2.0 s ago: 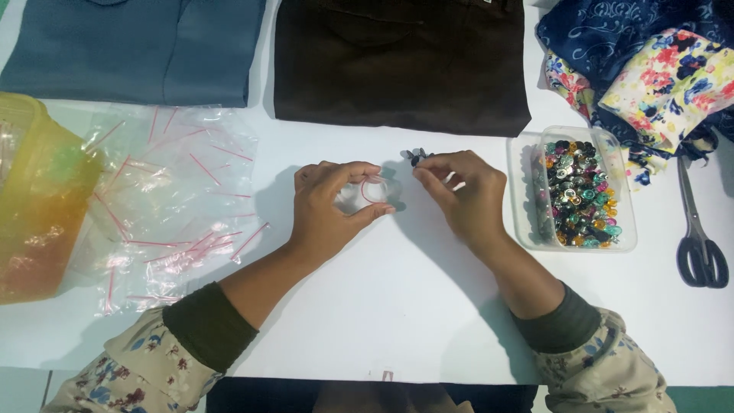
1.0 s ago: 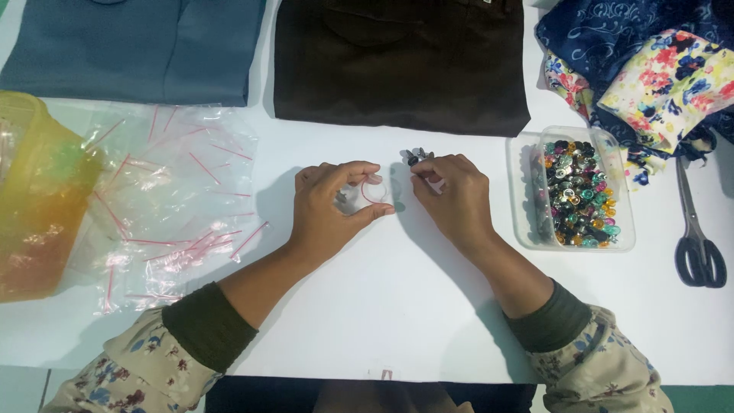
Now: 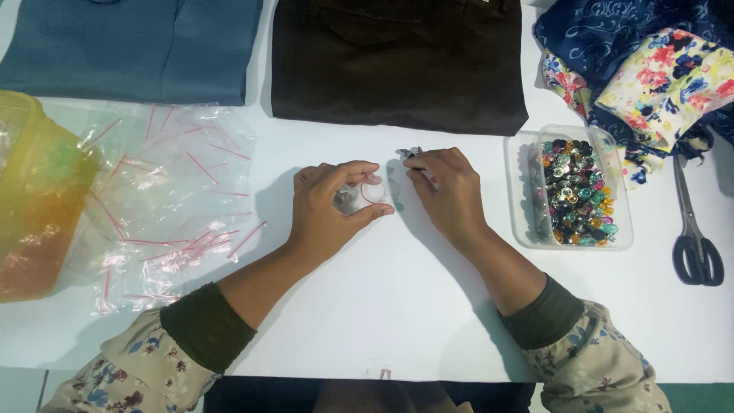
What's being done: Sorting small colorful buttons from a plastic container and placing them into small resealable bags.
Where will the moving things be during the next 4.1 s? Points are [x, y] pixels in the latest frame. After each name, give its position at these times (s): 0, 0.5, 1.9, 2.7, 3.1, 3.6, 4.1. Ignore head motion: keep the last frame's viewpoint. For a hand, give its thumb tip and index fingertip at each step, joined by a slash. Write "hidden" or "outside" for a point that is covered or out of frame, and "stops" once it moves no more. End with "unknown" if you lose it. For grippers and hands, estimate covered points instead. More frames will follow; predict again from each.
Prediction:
right hand: [415, 172]/[408, 164] [394, 184]/[392, 176] [385, 192]/[384, 172] [424, 166]/[418, 149] [381, 189]/[382, 172] [413, 167]/[408, 149] [408, 171]/[402, 159]

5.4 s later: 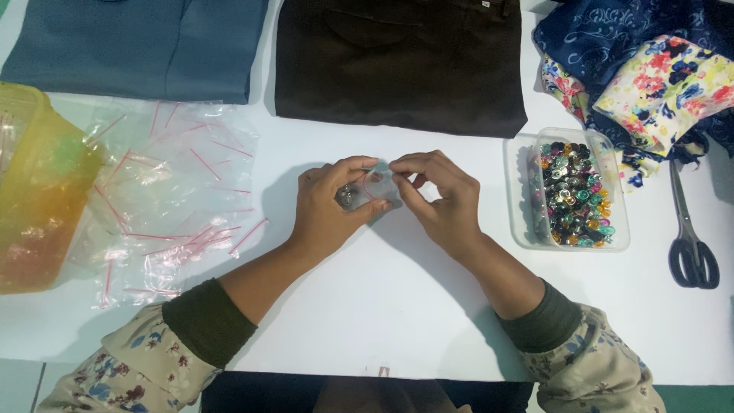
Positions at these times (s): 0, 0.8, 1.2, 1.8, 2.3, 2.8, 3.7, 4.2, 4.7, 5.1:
small clear resealable bag: [364, 190] [365, 193] [380, 193] [359, 211] [258, 223] outside outside hidden hidden hidden
left hand: [389, 205]/[376, 165] [392, 208]/[383, 167] [372, 180]/[371, 174] [359, 182]/[358, 192] [238, 193]/[240, 204] outside outside [250, 162]/[240, 178] [542, 189]/[553, 183] [563, 170]/[567, 168]
right hand: [395, 177]/[391, 167] [380, 200]/[385, 185] [389, 186]/[392, 170] [372, 186]/[374, 187] [257, 238]/[262, 224] outside outside [331, 183]/[313, 187] [629, 161]/[623, 149] [605, 176]/[594, 161]

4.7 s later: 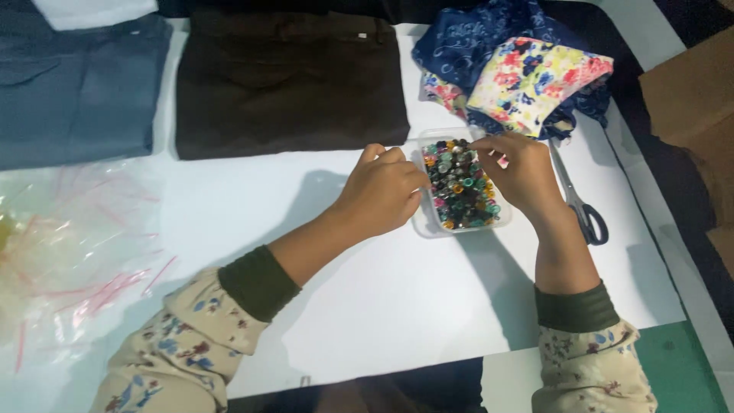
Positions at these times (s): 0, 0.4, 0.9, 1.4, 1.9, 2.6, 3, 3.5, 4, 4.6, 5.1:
dark round button: hidden hidden hidden hidden hidden hidden hidden hidden hidden [434, 160] [341, 185]
dark round button: hidden hidden hidden hidden hidden hidden hidden hidden hidden [459, 160] [390, 174]
left hand: [416, 195]/[423, 188] [439, 174]/[442, 171] [438, 172]/[443, 170] [436, 166]/[447, 161] [436, 175]/[446, 154] [437, 179]/[441, 171] [442, 169]/[438, 161] [446, 164]/[439, 157] [447, 165]/[441, 157] [431, 166]/[426, 160] [336, 186]/[335, 187]
right hand: [482, 155]/[474, 147] [470, 172]/[454, 162] [460, 177]/[455, 168] [457, 178]/[455, 171] [452, 174]/[450, 154] [458, 177]/[450, 161] [454, 173]/[447, 159] [449, 184]/[446, 169] [452, 169]/[451, 167] [460, 160]/[458, 158] [351, 219]/[348, 217]

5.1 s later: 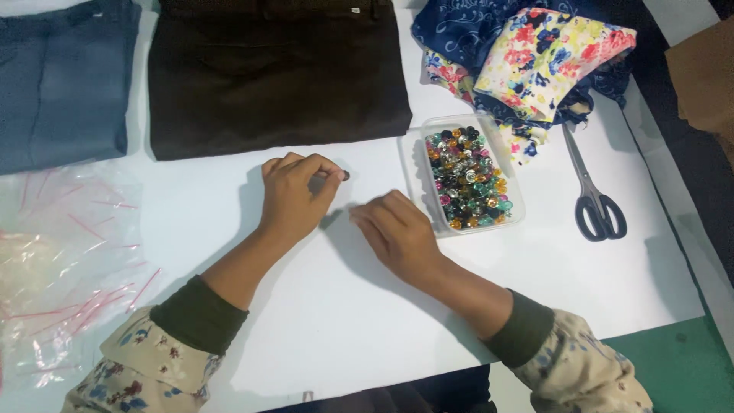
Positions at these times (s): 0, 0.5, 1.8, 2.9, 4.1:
dark round button: [344, 176] [322, 178] stops
dark round button: [398, 164] [329, 177] stops
left hand: [338, 177]/[338, 178] [314, 180]/[310, 181] [456, 177]/[460, 157] [449, 167]/[462, 153] [442, 171]/[451, 165]
right hand: [356, 215]/[353, 214] [335, 177]/[335, 174] [476, 190]/[467, 165] [486, 158]/[480, 140] [476, 171]/[468, 157]

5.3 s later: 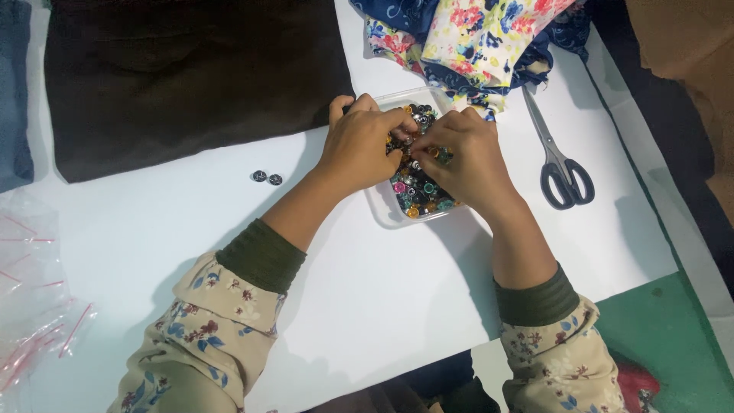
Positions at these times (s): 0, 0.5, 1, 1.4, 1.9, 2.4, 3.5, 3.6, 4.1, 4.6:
greenish translucent button: hidden hidden hidden [414, 135] [348, 155] [261, 190] [260, 177] stops
left hand: [396, 153]/[408, 133] [396, 147]/[407, 135] [408, 133]/[420, 118] [408, 142]/[421, 124] [341, 164]/[343, 148] [250, 203]/[244, 190] [351, 186]/[359, 161] [373, 167]/[382, 146] [388, 127]/[393, 125] [398, 136]/[401, 131]
right hand: [417, 155]/[414, 147] [419, 161]/[415, 149] [422, 140]/[423, 136] [426, 137]/[426, 133] [420, 132]/[414, 132] [288, 193]/[288, 191] [395, 148]/[386, 140] [437, 131]/[426, 118] [432, 133]/[416, 124] [419, 145]/[408, 140]

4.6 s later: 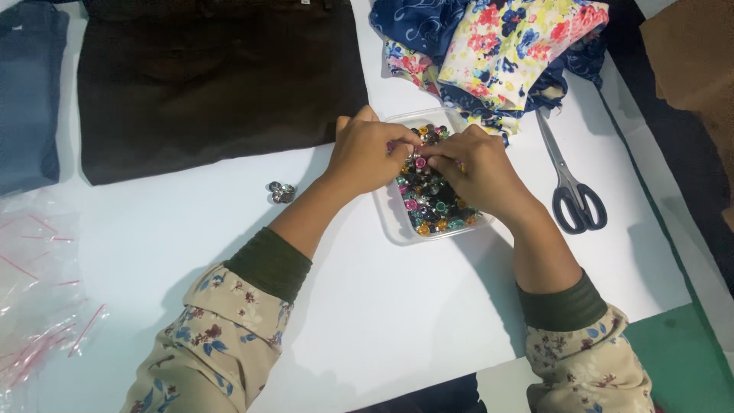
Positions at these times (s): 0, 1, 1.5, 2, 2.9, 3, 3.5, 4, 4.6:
smoky translucent button: hidden hidden [425, 149] [421, 150] [338, 184] [329, 188] [287, 205] stops
left hand: [410, 151]/[414, 147] [408, 164]/[413, 159] [413, 148]/[413, 147] [407, 148]/[407, 149] [286, 206]/[279, 211] [266, 213]/[259, 217] [264, 212]/[260, 215] [257, 209]/[256, 202] [378, 204]/[385, 188]
right hand: [431, 161]/[421, 156] [431, 167]/[425, 156] [434, 155]/[430, 147] [429, 152]/[422, 150] [325, 221]/[322, 227] [310, 224]/[308, 226] [293, 215]/[287, 197] [293, 216]/[288, 196] [446, 160]/[434, 144]

